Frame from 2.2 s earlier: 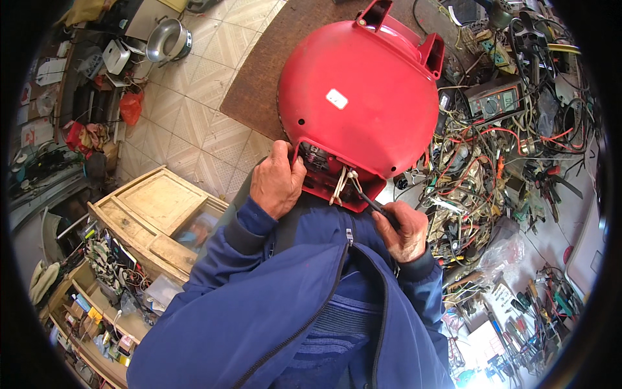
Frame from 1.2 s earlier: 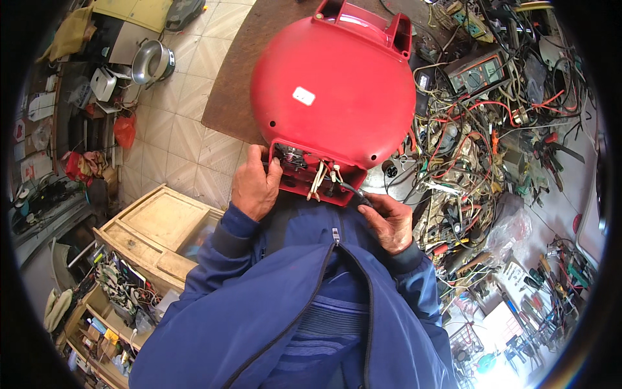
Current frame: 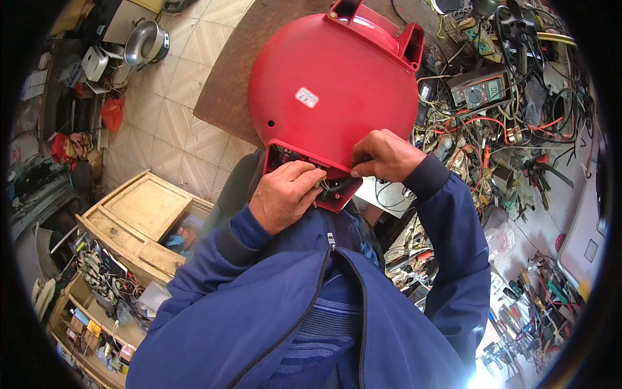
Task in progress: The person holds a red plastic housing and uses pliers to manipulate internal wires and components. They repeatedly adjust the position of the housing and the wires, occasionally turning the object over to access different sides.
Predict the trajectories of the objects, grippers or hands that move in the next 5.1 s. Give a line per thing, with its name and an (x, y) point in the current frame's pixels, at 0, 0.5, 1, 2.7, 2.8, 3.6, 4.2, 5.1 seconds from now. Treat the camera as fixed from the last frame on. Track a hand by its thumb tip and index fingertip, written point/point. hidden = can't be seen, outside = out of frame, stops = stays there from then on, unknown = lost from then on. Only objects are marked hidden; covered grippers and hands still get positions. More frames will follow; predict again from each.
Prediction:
black power cord: (348, 180) (348, 179) (351, 172) (376, 156) stops
left hand: (317, 191)/(323, 171) (323, 193)/(324, 174) (349, 183)/(339, 165) (269, 174)/(268, 150) (269, 175)/(267, 149) (278, 191)/(277, 162) (278, 196)/(282, 163) (282, 184)/(273, 176)
right hand: (355, 175)/(358, 167) (355, 177)/(356, 167) (357, 174)/(359, 169) (340, 195)/(336, 188) (342, 195)/(337, 190) (343, 193)/(337, 188) (338, 195)/(336, 186) (334, 200)/(338, 188)

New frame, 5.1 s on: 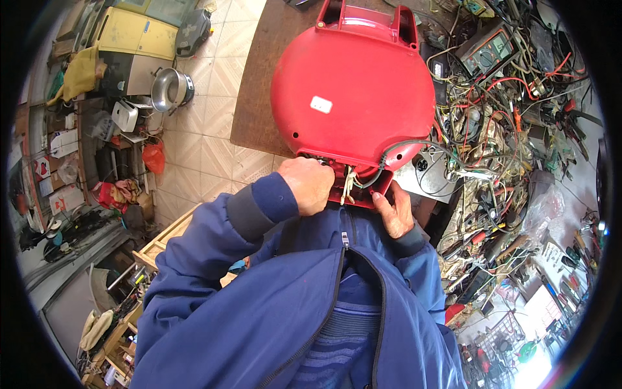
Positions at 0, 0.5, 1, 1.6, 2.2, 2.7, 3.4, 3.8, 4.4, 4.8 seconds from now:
left hand: (322, 189)/(313, 184) (323, 181)/(314, 176) (317, 169)/(312, 166) (312, 160)/(308, 160) (308, 162)/(303, 159) (307, 175)/(307, 159) (307, 189)/(302, 158) (311, 196)/(302, 163) stops
right hand: (376, 196)/(378, 184) (368, 199)/(370, 184) (373, 197)/(373, 183) (371, 196)/(370, 182) (372, 193)/(371, 181) (371, 193)/(369, 184) (374, 196)/(374, 183) (377, 202)/(376, 182) (381, 203)/(381, 183) (383, 200)/(389, 174)

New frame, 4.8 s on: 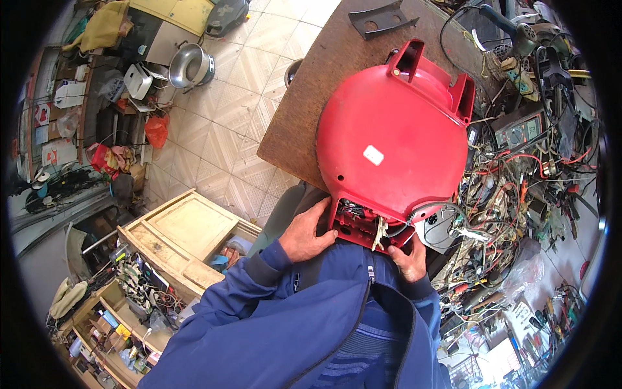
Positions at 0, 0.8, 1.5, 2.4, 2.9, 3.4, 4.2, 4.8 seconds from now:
left hand: (331, 232)/(329, 197) (343, 233)/(336, 197) (345, 235)/(338, 198) (332, 232)/(330, 195) stops
right hand: (394, 246)/(402, 221) (475, 98)/(469, 98) (479, 97)/(472, 96) (460, 90)/(453, 92) (463, 90)/(456, 92) (465, 91)/(457, 91) stops

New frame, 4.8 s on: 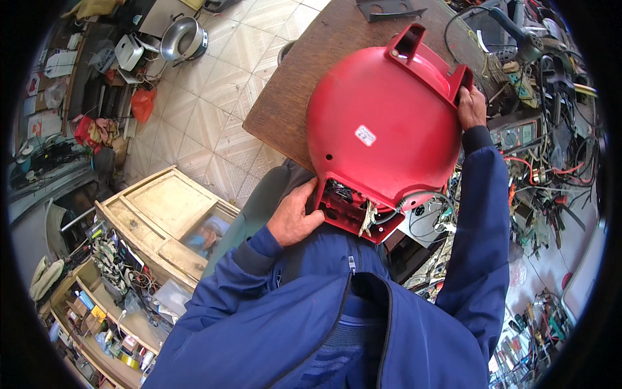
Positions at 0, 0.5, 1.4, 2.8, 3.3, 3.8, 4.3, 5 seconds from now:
left hand: (322, 212)/(321, 177) (317, 209)/(321, 177) (329, 180)/(330, 148) (316, 172)/(316, 163) (324, 174)/(319, 164) (326, 171)/(320, 164) (329, 177)/(321, 165) (310, 123)/(312, 85)
right hand: (461, 85)/(455, 84) (458, 181)/(455, 176) (380, 233)/(379, 231) (413, 192)/(418, 185) (417, 182)/(421, 183) (420, 178)/(423, 178) (429, 185)/(435, 184) (419, 190)/(420, 194)

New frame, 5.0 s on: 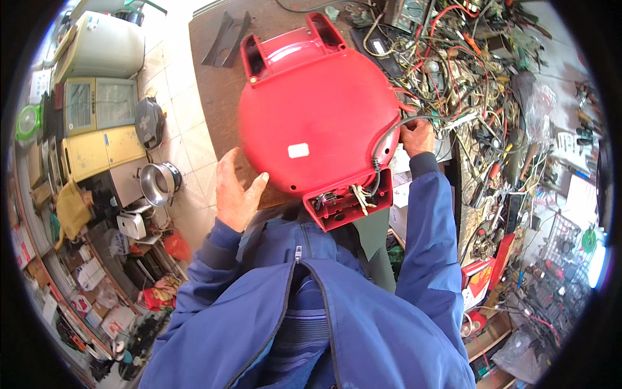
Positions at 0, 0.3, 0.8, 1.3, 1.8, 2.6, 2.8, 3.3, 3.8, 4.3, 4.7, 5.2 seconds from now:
left hand: (264, 178)/(240, 154) (273, 168)/(251, 144) (272, 168)/(254, 143) (269, 170)/(253, 145) (259, 174)/(248, 150) (273, 178)/(247, 147) (278, 180)/(246, 150) (279, 182)/(248, 154) (281, 183)/(252, 156) (218, 112)/(195, 109) (227, 109)/(199, 106) (227, 106)/(199, 103)
right hand: (399, 124)/(403, 125) (393, 123)/(396, 124) (389, 123)/(391, 120) (398, 139)/(394, 139) (380, 156)/(383, 143) (381, 166)/(389, 149) (381, 168)/(391, 151) (385, 174)/(393, 156) (388, 170)/(395, 155) (381, 41)/(382, 38) (353, 21)/(359, 20) (358, 17)/(361, 14)

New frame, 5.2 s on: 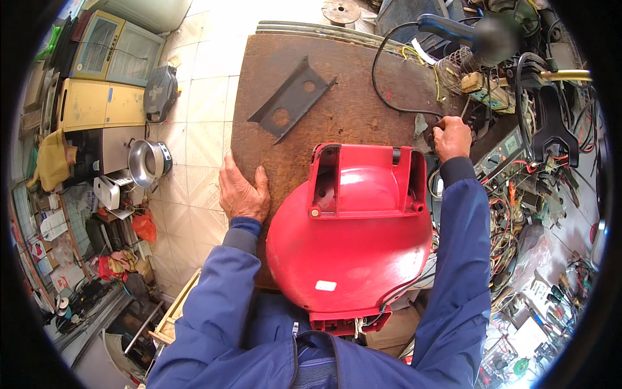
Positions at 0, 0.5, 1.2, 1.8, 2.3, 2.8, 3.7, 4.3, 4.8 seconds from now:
right hand: (436, 129)/(440, 125) (368, 191)/(366, 164) (339, 187)/(311, 132) (341, 190)/(327, 129) (338, 190)/(330, 134) (335, 184)/(334, 138) (439, 123)/(442, 123) (446, 145)/(447, 141) (409, 195)/(410, 187)

